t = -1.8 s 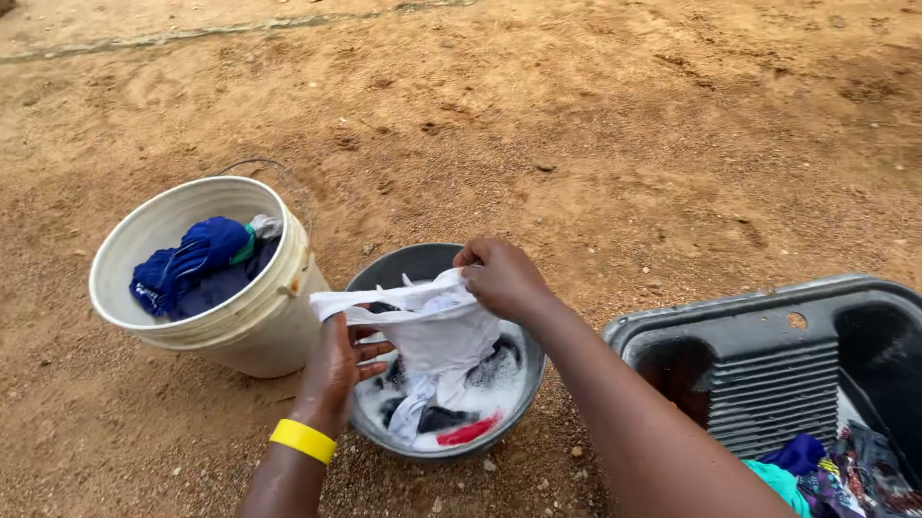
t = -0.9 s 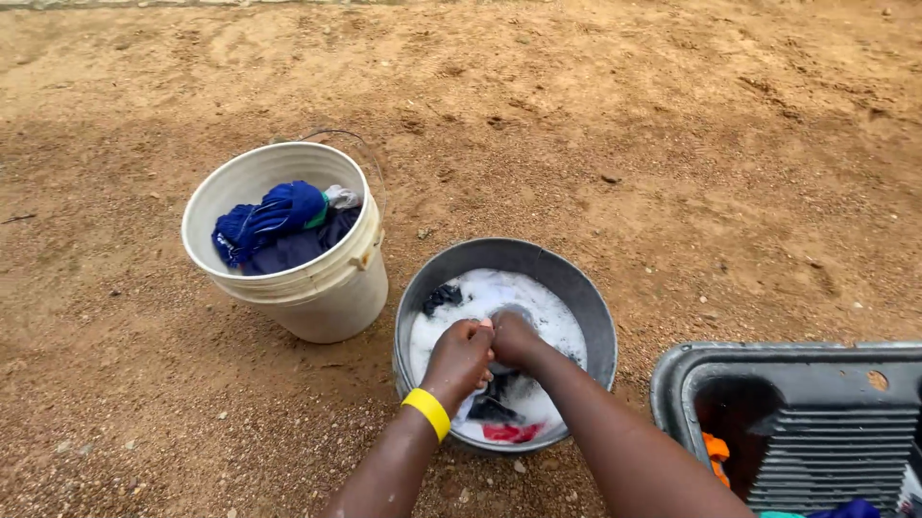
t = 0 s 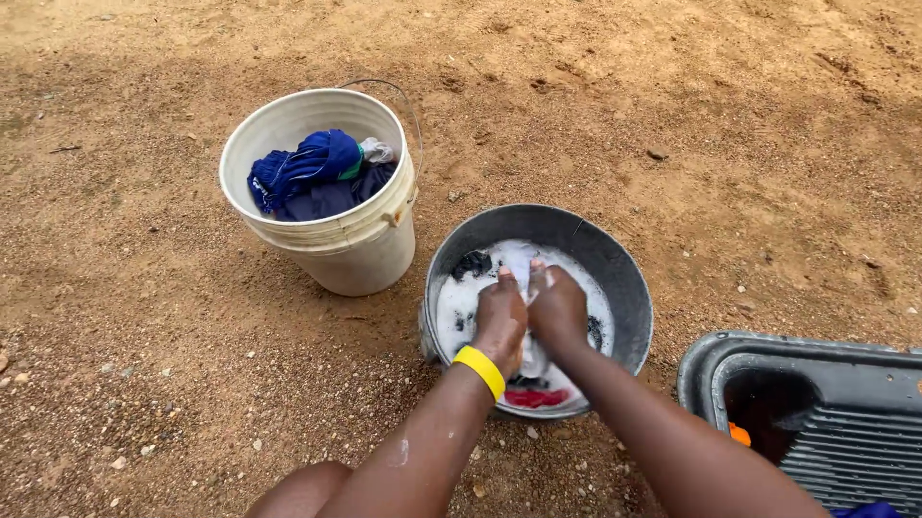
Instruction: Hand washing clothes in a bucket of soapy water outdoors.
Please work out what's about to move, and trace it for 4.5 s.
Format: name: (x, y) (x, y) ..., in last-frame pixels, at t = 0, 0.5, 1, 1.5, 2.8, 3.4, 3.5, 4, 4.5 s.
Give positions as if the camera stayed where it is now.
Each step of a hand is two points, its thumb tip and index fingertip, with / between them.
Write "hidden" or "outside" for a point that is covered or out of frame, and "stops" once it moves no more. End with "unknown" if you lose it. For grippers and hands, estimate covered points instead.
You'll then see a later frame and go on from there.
small white garment: (529, 328) (503, 287) (531, 307) (533, 301) (523, 255) (369, 171) stops
small white cloth: hidden hidden hidden hidden hidden (527, 288) (533, 291) (528, 286) (545, 298)
left hand: (498, 270)/(518, 291) (500, 275)/(515, 301) (518, 266)/(539, 279) (518, 268)/(538, 266) (499, 292)/(499, 310) (454, 272)/(481, 286) (458, 274)/(491, 298) (492, 282)/(513, 281) (511, 245)/(545, 259)
right hand: (535, 263)/(535, 289) (497, 310)/(502, 301) (536, 261)/(536, 284) (532, 257)/(533, 274) (532, 209)/(527, 227) (536, 318)/(540, 282) (541, 310)/(540, 294) (483, 323)/(481, 316) (559, 246)/(529, 284)

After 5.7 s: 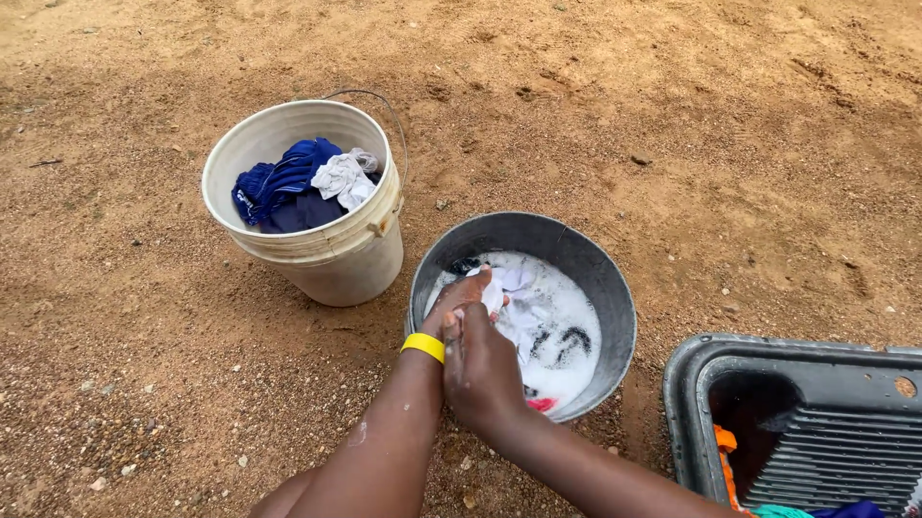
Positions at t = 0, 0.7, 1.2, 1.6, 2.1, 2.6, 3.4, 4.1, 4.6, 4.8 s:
small white cloth: (493, 295) (498, 319) (495, 296) (510, 281) (523, 276) (481, 292) (491, 300) (573, 236) (484, 279) (511, 298)
left hand: (485, 277)/(498, 282) (491, 294)/(492, 306) (459, 274)/(489, 279) (495, 259)/(514, 281) (480, 249)/(496, 259) (483, 278)/(509, 290) (474, 269)/(490, 279) (530, 307)/(514, 325) (478, 256)/(498, 272) (511, 277)/(522, 287)
right hand: (463, 309)/(471, 313) (515, 328)/(503, 298) (433, 317)/(440, 334) (515, 267)/(522, 285) (564, 238)/(574, 254) (459, 292)/(463, 308) (474, 294)/(478, 287) (582, 203)/(581, 192) (490, 250)/(482, 276) (517, 271)/(499, 265)

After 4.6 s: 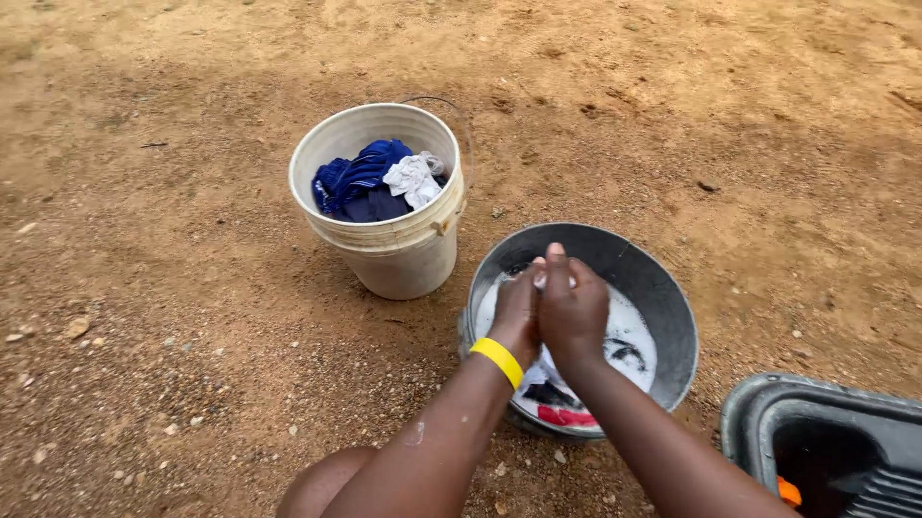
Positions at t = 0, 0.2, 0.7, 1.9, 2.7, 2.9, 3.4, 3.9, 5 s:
small white cloth: (545, 281) (576, 301) (586, 278) (432, 168) stops
off-white cloth: hidden hidden hidden hidden (560, 289) (520, 325) (582, 339) (554, 357) (582, 314)
left hand: (538, 258)/(556, 276) (572, 281)/(581, 293) (539, 268)/(552, 298) (570, 322)/(561, 323) (551, 283)/(586, 297) (534, 292)/(557, 299) (579, 287)/(604, 298) (550, 273)/(572, 292) (579, 271)/(600, 286)
right hand: (553, 252)/(542, 277) (578, 276)/(560, 268) (577, 250)/(572, 248) (568, 184)/(547, 197) (547, 292)/(556, 308) (493, 342)/(512, 347) (579, 285)/(573, 289) (564, 283)/(581, 275) (606, 258)/(585, 286)

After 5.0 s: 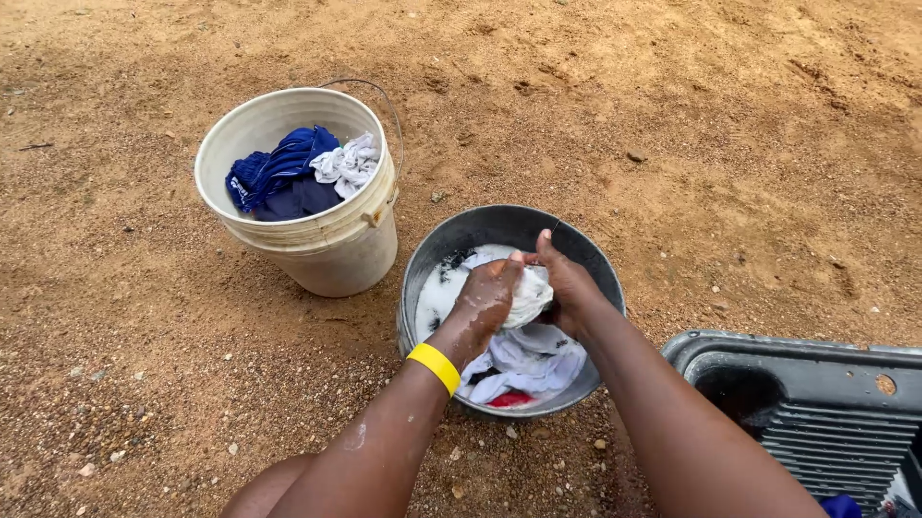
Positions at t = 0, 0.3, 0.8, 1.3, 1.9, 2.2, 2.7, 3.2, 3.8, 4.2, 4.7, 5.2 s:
off-white cloth: (527, 295) (494, 279) (517, 274) (518, 306) (507, 288) (501, 293) (519, 259) (318, 181) stops
black cloth: hidden hidden hidden hidden hidden hidden hidden hidden hidden hidden (516, 297) (497, 292)
left hand: (519, 254)/(541, 267) (452, 256)/(501, 263) (504, 246)/(531, 251) (530, 244)/(542, 251) (511, 252)/(525, 267) (491, 245)/(515, 272) (462, 256)/(497, 277) (449, 259)/(480, 282) (473, 283)/(484, 302) (480, 276)/(494, 294) (514, 269)/(523, 278) (476, 254)/(512, 277)
right hand: (545, 239)/(527, 268) (509, 229)/(512, 253) (503, 255)/(517, 257) (531, 239)/(499, 253) (515, 261)/(490, 278) (502, 273)/(489, 268) (526, 221)/(513, 235) (464, 185)/(449, 195) (502, 299)/(493, 297) (465, 333)/(459, 326) (540, 235)/(512, 270) (506, 268)/(501, 279)

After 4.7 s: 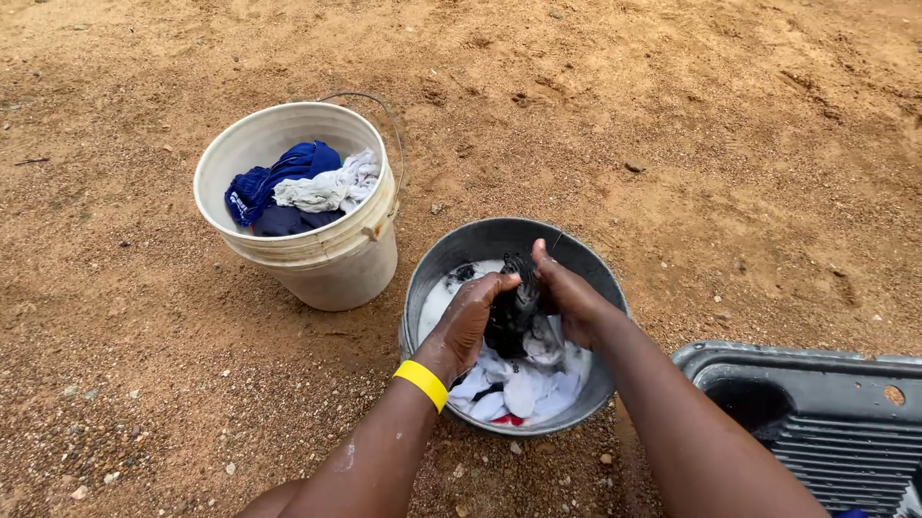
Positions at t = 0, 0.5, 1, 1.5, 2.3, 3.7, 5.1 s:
black cloth: (514, 305) (494, 301) (520, 314) (510, 323) (510, 317) (498, 268) (313, 164)
left hand: (513, 278)/(521, 287) (474, 263)/(510, 285) (520, 276)/(530, 295) (494, 254)/(505, 258) (513, 262)/(516, 260) (454, 254)/(484, 275) (502, 307)/(509, 307)
right hand: (538, 243)/(510, 278) (505, 276)/(499, 288) (533, 255)/(531, 278) (475, 345)/(470, 332) (469, 320)/(478, 312) (488, 306)/(497, 286) (519, 232)/(522, 244)

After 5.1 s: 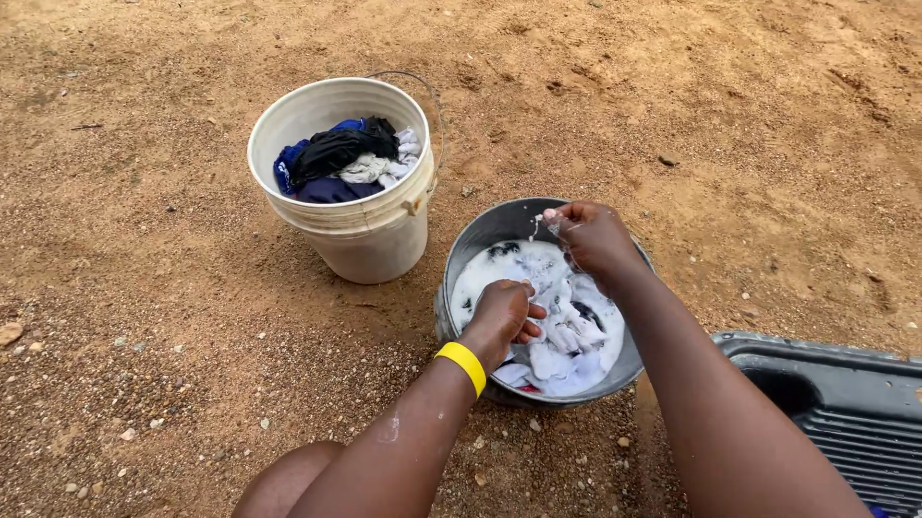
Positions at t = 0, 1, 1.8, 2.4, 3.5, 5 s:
white garment with pink marks: (559, 309) (509, 267) (519, 262) (526, 293) (545, 291) (532, 273)
left hand: (528, 289)/(534, 290) (501, 244)/(525, 263) (494, 252)/(530, 262) (499, 260)/(507, 255) (535, 275)/(516, 269) (525, 255)/(497, 231)
right hand: (546, 215)/(548, 228) (471, 279)/(493, 299) (503, 257)/(508, 283) (551, 296)/(564, 270) (564, 234)/(575, 261) (529, 247)/(514, 247)

